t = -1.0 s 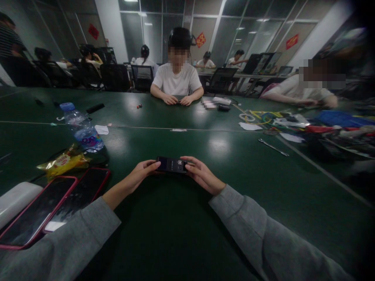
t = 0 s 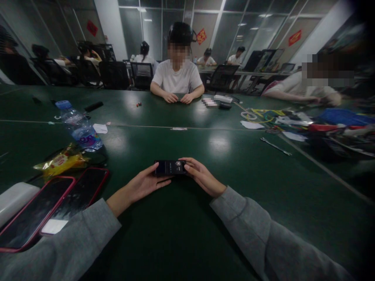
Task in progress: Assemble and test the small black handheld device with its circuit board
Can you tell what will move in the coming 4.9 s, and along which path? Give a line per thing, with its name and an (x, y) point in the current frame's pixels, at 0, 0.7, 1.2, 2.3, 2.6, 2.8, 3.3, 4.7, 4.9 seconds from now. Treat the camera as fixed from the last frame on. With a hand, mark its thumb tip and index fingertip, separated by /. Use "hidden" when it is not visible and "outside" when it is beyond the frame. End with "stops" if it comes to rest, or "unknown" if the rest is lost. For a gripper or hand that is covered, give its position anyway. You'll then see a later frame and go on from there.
black device casing: (171, 167) (172, 167) (171, 166) (173, 169) (176, 167) (178, 163) (192, 150) (180, 158) (180, 158)
green circuit board with small screen: hidden hidden hidden hidden (162, 174) (164, 170) (174, 168) (176, 171) (176, 171)
left hand: (159, 163)/(168, 163) (159, 165)/(165, 163) (158, 163)/(165, 162) (160, 163)/(164, 160) (158, 160)/(165, 160) (155, 158)/(165, 159) (162, 166)/(164, 160) (162, 171)/(164, 159) (162, 170)/(162, 158)
right hand: (186, 166)/(181, 160) (186, 165)/(182, 161) (186, 166)/(181, 159) (178, 178)/(177, 161) (180, 176)/(180, 160) (182, 173)/(185, 157) (193, 158)/(199, 148) (188, 167)/(188, 150) (188, 168)/(186, 150)

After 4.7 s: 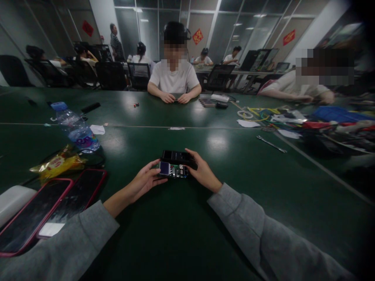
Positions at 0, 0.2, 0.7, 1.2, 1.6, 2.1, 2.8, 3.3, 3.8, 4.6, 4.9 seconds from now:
right hand: (185, 166)/(185, 149) (186, 167)/(184, 149) (186, 168)/(181, 153) (185, 167)/(182, 152) (186, 168)/(182, 150) (190, 159)/(195, 141) (186, 166)/(182, 154) (174, 181)/(175, 164) (175, 179)/(177, 160) (176, 175)/(177, 161) (176, 176)/(177, 162)

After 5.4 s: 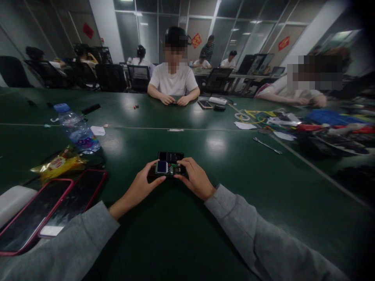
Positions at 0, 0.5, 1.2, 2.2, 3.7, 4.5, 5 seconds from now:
black device casing: (172, 157) (172, 157) (171, 157) (171, 165) (169, 174) (171, 169) (169, 169)
left hand: (164, 177)/(161, 160) (162, 176)/(159, 165) (162, 179)/(158, 166) (162, 179)/(157, 164) (161, 174)/(161, 165) (156, 169)/(157, 160) (156, 166)/(155, 158)
right hand: (175, 176)/(177, 163) (175, 178)/(176, 164) (182, 164)/(180, 150) (184, 171)/(182, 158) (178, 181)/(176, 165) (178, 170)/(178, 160) (178, 169)/(176, 160)

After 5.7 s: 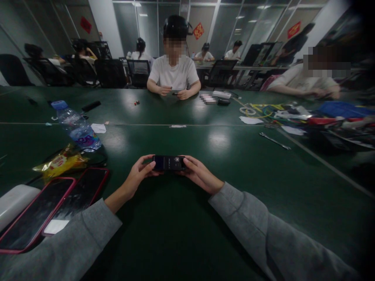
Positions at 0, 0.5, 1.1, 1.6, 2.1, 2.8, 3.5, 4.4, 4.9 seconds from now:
black device casing: (169, 163) (170, 163) (171, 163) (171, 163) (171, 162) (170, 165) (174, 167) (173, 168) (171, 171)
left hand: (155, 163)/(155, 156) (156, 163)/(155, 156) (155, 163)/(155, 156) (156, 164)/(156, 155) (160, 171)/(156, 154) (164, 176)/(160, 162) (164, 176)/(161, 158) (167, 180)/(163, 159) (168, 181)/(165, 162)
right hand: (185, 160)/(179, 157) (186, 159)/(180, 157) (186, 160)/(180, 157) (186, 160)/(180, 155) (186, 160)/(181, 155) (179, 177)/(179, 157) (180, 175)/(181, 160) (179, 177)/(179, 161) (179, 180)/(178, 163)

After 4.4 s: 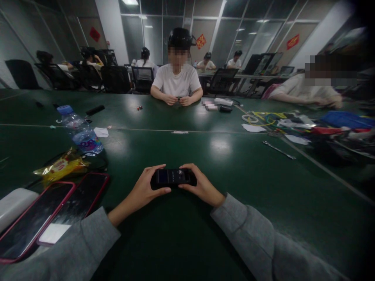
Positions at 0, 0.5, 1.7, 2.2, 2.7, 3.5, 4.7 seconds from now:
black device casing: (174, 176) (173, 180) (172, 178) (173, 176) (175, 173) (173, 170) (182, 160)
left hand: (168, 189)/(165, 166) (169, 190)/(166, 169) (167, 189)/(165, 171) (165, 181)/(161, 163) (160, 173)/(161, 164) (160, 165)/(168, 165) (161, 169)/(169, 166)
right hand: (180, 186)/(180, 169) (180, 189)/(180, 171) (181, 189)/(178, 170) (181, 185)/(180, 166) (182, 184)/(181, 165) (179, 180)/(180, 165) (186, 170)/(190, 155)

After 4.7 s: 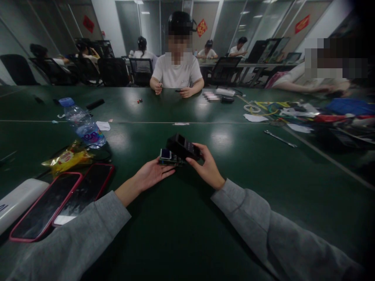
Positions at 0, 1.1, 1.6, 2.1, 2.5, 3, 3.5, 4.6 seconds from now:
black device casing: (185, 148) (191, 148) (188, 145) (188, 145) (188, 145) (188, 145) (189, 146) (177, 162)
left hand: (164, 158)/(172, 155) (163, 158)/(173, 158) (163, 156)/(173, 157) (161, 151)/(169, 153) (172, 169)/(169, 151) (170, 168)/(169, 152) (171, 168)/(168, 152) (172, 171)/(165, 147)
right hand: (188, 158)/(192, 144) (196, 151)/(198, 139) (184, 168)/(186, 149) (185, 169)/(182, 154) (185, 170)/(181, 155) (196, 151)/(199, 139) (195, 153)/(198, 141) (185, 170)/(184, 154)

